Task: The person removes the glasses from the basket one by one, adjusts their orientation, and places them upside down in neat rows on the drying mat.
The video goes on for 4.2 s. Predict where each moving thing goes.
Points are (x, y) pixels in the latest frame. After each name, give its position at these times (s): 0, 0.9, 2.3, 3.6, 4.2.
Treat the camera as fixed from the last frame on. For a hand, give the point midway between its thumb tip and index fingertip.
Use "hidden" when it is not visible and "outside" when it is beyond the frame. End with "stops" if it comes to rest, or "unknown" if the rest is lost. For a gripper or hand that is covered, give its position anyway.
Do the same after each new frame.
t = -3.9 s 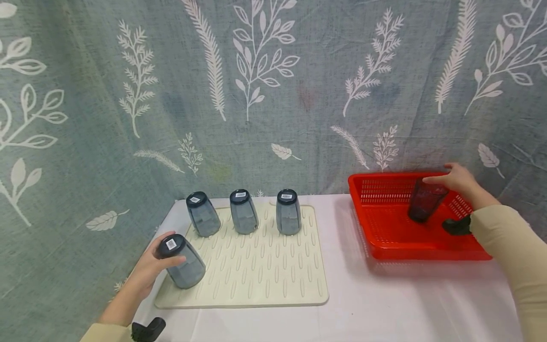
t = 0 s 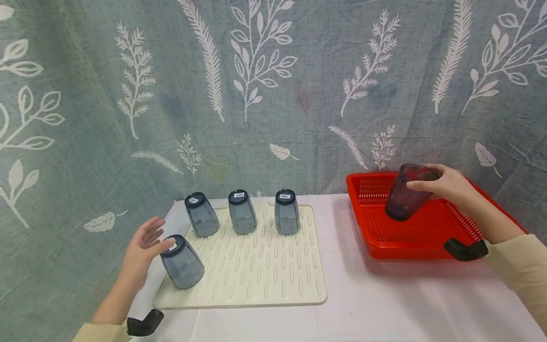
translucent blue-gray glass: hidden (388, 193) (347, 216) (327, 221) (321, 220)
left hand: (158, 226) (182, 204) (238, 211) (281, 224) (293, 229)

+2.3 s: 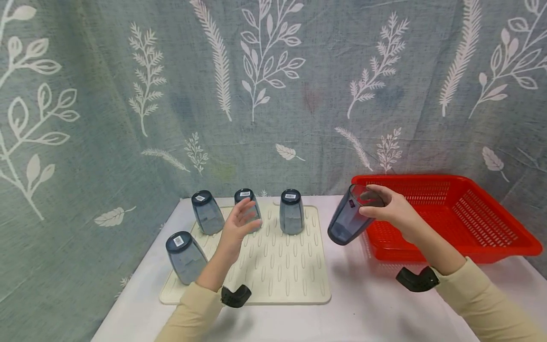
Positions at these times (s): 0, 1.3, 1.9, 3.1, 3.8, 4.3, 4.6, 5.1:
translucent blue-gray glass: (353, 216) (333, 221) (327, 219) (314, 215) (309, 220) (305, 223) (302, 223) (298, 220)
left hand: (245, 209) (287, 223) (299, 229) (289, 221) (279, 212) (275, 207) stops
right hand: (352, 197) (337, 204) (334, 204) (328, 206) (321, 221) (313, 228) (310, 230) (303, 231)

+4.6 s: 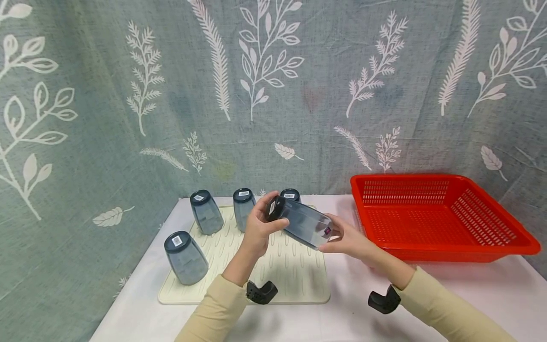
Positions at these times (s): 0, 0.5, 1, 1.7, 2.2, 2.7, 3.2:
translucent blue-gray glass: (301, 222) (297, 220) (294, 219) (280, 222) (264, 227) (248, 237) (239, 244)
left hand: (273, 205) (272, 203) (272, 200) (263, 201) (252, 206) (240, 217) (232, 225)

